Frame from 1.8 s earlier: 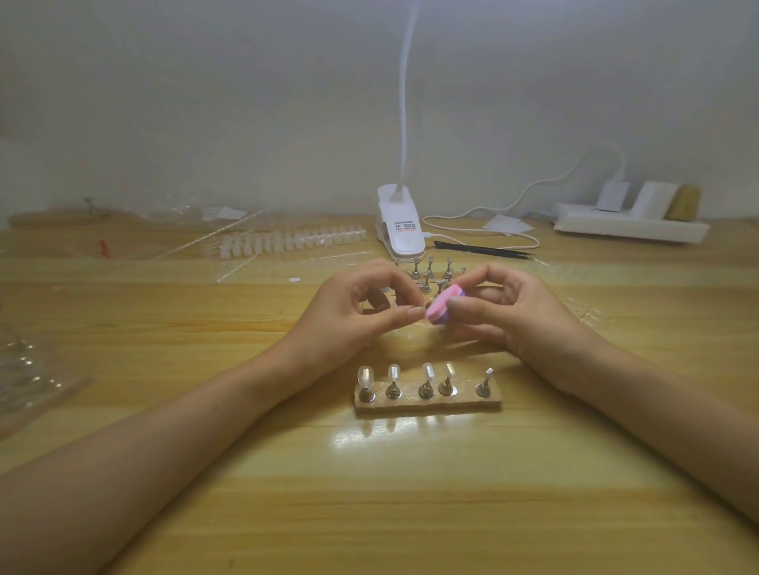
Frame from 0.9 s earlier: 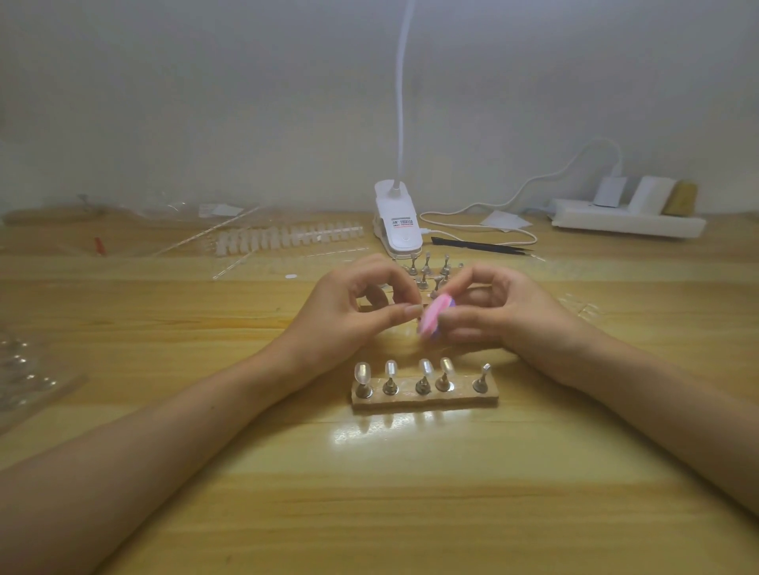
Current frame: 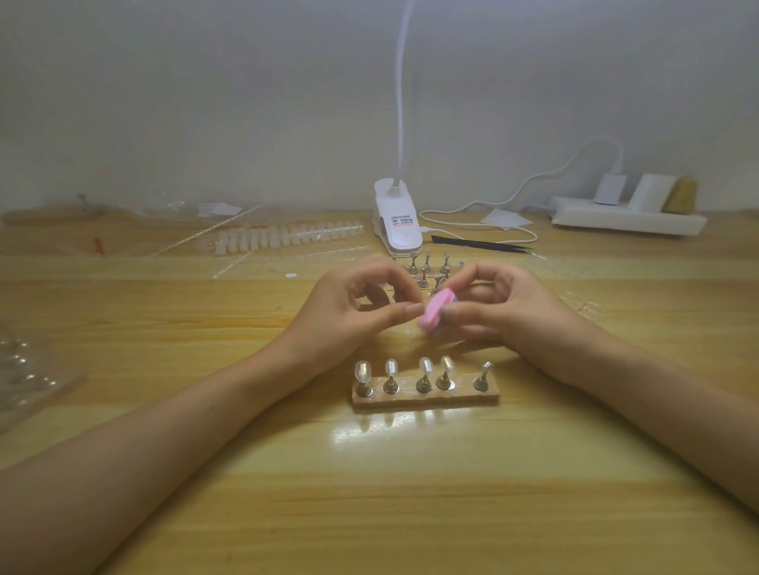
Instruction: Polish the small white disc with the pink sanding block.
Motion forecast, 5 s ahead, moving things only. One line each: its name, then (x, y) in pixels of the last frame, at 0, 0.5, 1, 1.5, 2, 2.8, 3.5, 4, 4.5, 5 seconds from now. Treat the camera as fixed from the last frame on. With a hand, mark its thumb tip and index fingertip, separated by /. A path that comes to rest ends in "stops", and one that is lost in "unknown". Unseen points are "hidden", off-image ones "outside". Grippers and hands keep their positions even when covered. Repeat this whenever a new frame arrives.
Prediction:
pink sanding block: (436, 309) (431, 325) (428, 330) (436, 310) (436, 313) (429, 323) (434, 317) (431, 321) (423, 337) (432, 319)
right hand: (438, 315)/(441, 298) (436, 323)/(434, 304) (433, 329)/(432, 310) (436, 320)/(436, 304) (440, 320)/(439, 304) (434, 326)/(434, 307) (440, 325)/(443, 303) (437, 326)/(440, 304) (432, 331)/(438, 309) (436, 320)/(439, 301)

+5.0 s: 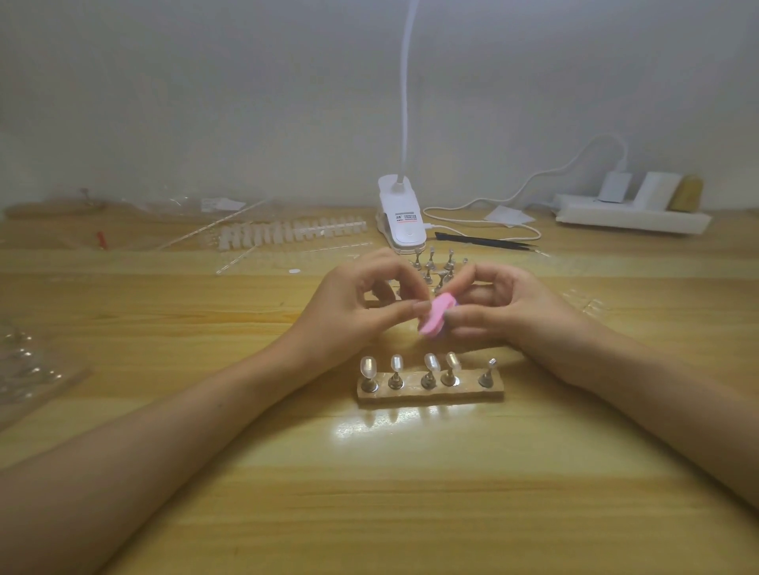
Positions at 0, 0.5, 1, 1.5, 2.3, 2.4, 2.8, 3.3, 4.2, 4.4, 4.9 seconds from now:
pink sanding block: (438, 315) (442, 299) (447, 293) (448, 294) (443, 303) (444, 307) (455, 297) (458, 323) stops
wooden board with metal pins and nail tips: (431, 387) (431, 387) (431, 387) (431, 387) (431, 387) (431, 387) (431, 387) (431, 387) (487, 385) stops
small clear nail tip: (430, 303) (431, 304) (432, 305) (433, 308) (432, 306) (432, 306) (432, 305) (430, 299) (517, 342) (511, 350) (489, 358)
left hand: (429, 309)/(424, 306) (428, 307)/(423, 304) (430, 309)/(425, 306) (431, 309)/(427, 307) (431, 311)/(425, 309) (431, 309)/(427, 307) (433, 311)/(428, 310) (434, 300)/(434, 302) (503, 370)/(515, 303) (512, 366)/(510, 305) (516, 362)/(510, 270)
right hand: (442, 316)/(444, 297) (445, 305)/(446, 289) (449, 301)/(448, 287) (448, 298)/(445, 287) (448, 305)/(450, 290) (449, 313)/(452, 296) (461, 304)/(472, 291) (431, 307)/(433, 291) (538, 356)/(522, 344) (526, 362)/(517, 352) (500, 363)/(492, 356)

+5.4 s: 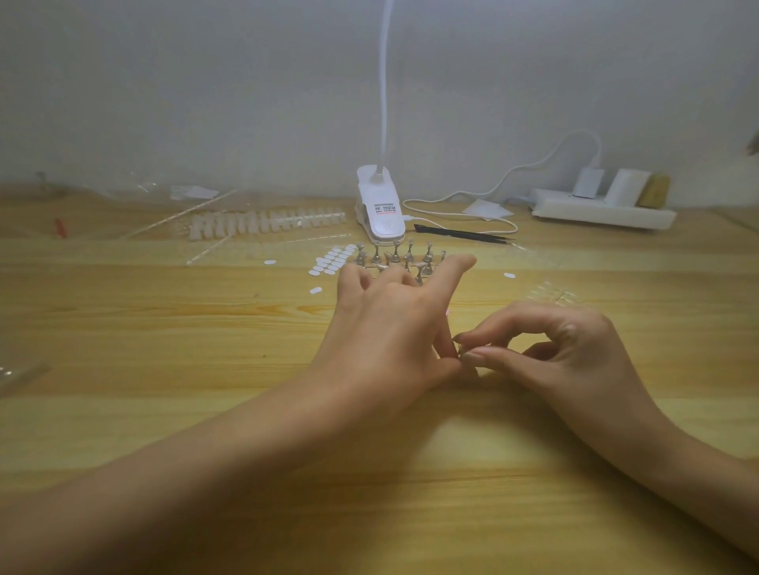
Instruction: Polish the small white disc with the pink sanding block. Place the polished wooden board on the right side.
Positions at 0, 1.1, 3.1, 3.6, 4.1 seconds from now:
wooden board with metal pins and nail tips: (465, 372) (467, 376) outside outside hidden
right hand: (471, 357)/(463, 350) (493, 352)/(465, 352) outside outside unknown

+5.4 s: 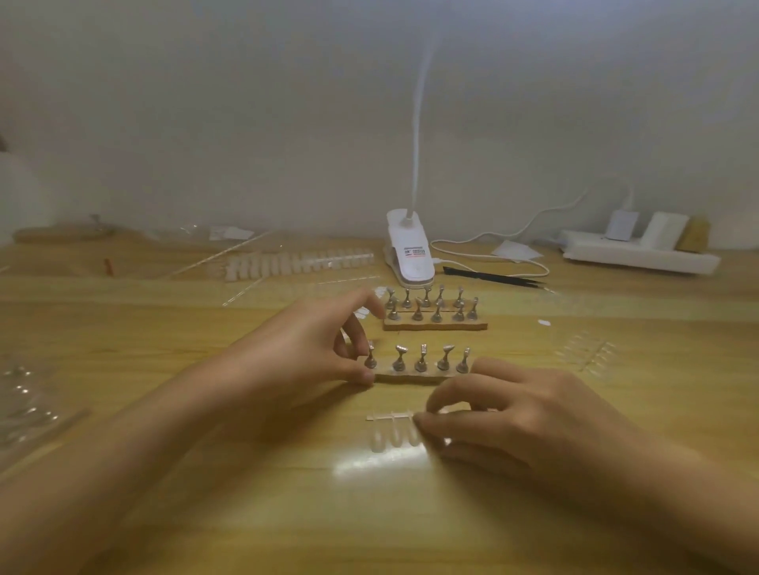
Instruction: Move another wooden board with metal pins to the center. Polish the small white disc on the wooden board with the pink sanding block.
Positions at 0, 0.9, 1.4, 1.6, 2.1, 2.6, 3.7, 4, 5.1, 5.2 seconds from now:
pink sanding block: (545, 418) (545, 418) (545, 418) (545, 418) (545, 418) (545, 418) (536, 403) (518, 414) (489, 422) (496, 394)
wooden board with metal pins: (419, 371) (490, 393) stops
strip of clear nail tips: (397, 429) (461, 450) (477, 449) (471, 449) (409, 404) (363, 369) (333, 373) stops
small clear nail tip: hidden hidden (497, 449) (494, 452) (515, 392) (487, 443) (478, 445) (478, 411) (478, 399) (476, 391)
left hand: (379, 378)/(392, 319) (405, 299)/(406, 335) (487, 473)/(448, 442) (490, 468)/(459, 414) (490, 377)/(482, 403) (359, 369)/(361, 330) (479, 434)/(471, 431) (481, 417)/(468, 415) (485, 398)/(473, 403) (483, 398)/(472, 402)
right hand: (436, 431)/(430, 432) (489, 490)/(445, 380) (491, 475)/(495, 420) (497, 467)/(512, 436) (511, 397)/(530, 407) (487, 444)/(492, 443) (533, 417)/(528, 398) (505, 429)/(507, 408) (480, 421)/(490, 393) (490, 401)/(499, 378)

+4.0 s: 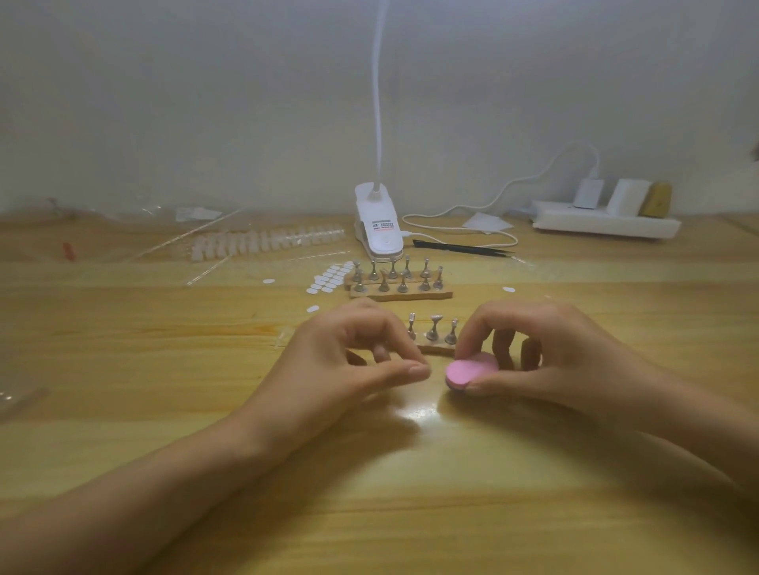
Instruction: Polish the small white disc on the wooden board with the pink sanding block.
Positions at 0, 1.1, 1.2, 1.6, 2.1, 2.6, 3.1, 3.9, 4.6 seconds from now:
pink sanding block: (471, 371) (439, 378) (448, 352) (448, 355) (442, 382) (438, 401) (433, 395) (441, 380) (432, 401)
small clear nail tip: (429, 369) (430, 358) (426, 350) (429, 353) (427, 348) (427, 352) (430, 358) (428, 354) (430, 361)
left hand: (432, 374)/(420, 373) (436, 356)/(424, 362) (434, 356)/(423, 361) (435, 357)/(425, 361) (430, 355)/(422, 360) (432, 357)/(424, 363) stops
right hand: (459, 386)/(462, 367) (430, 378)/(443, 353) (440, 359)/(454, 339) (439, 359)/(455, 342) (438, 387)/(450, 359) (429, 391)/(447, 363) (428, 383)/(445, 360) (434, 378)/(453, 353) (431, 378)/(447, 360)

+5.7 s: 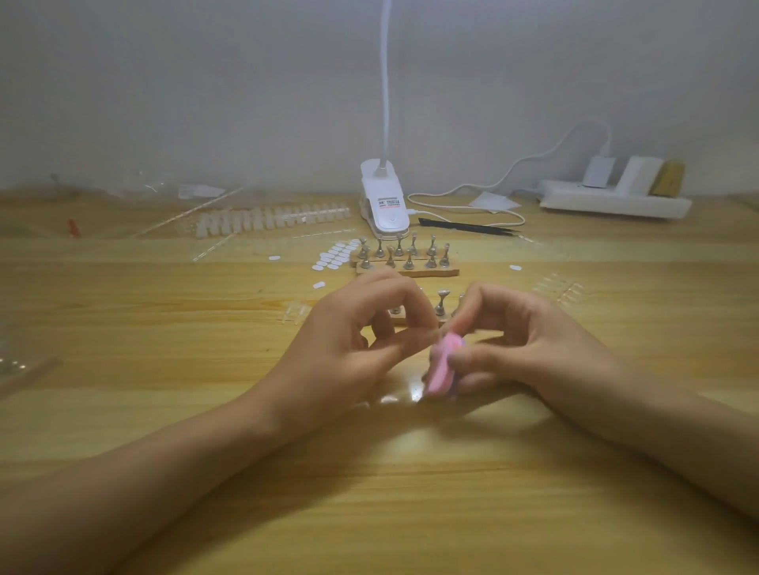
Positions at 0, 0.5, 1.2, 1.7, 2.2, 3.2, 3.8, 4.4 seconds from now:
pink sanding block: (445, 364) (457, 329) (455, 334) (445, 372) (450, 349) (442, 363) (457, 325) (450, 340)
right hand: (440, 344)/(458, 335) (453, 329)/(464, 320) (455, 322)/(464, 320) (438, 352)/(450, 342) (446, 335)/(457, 328) (446, 357)/(457, 333) (449, 331)/(467, 317) (444, 339)/(460, 324)

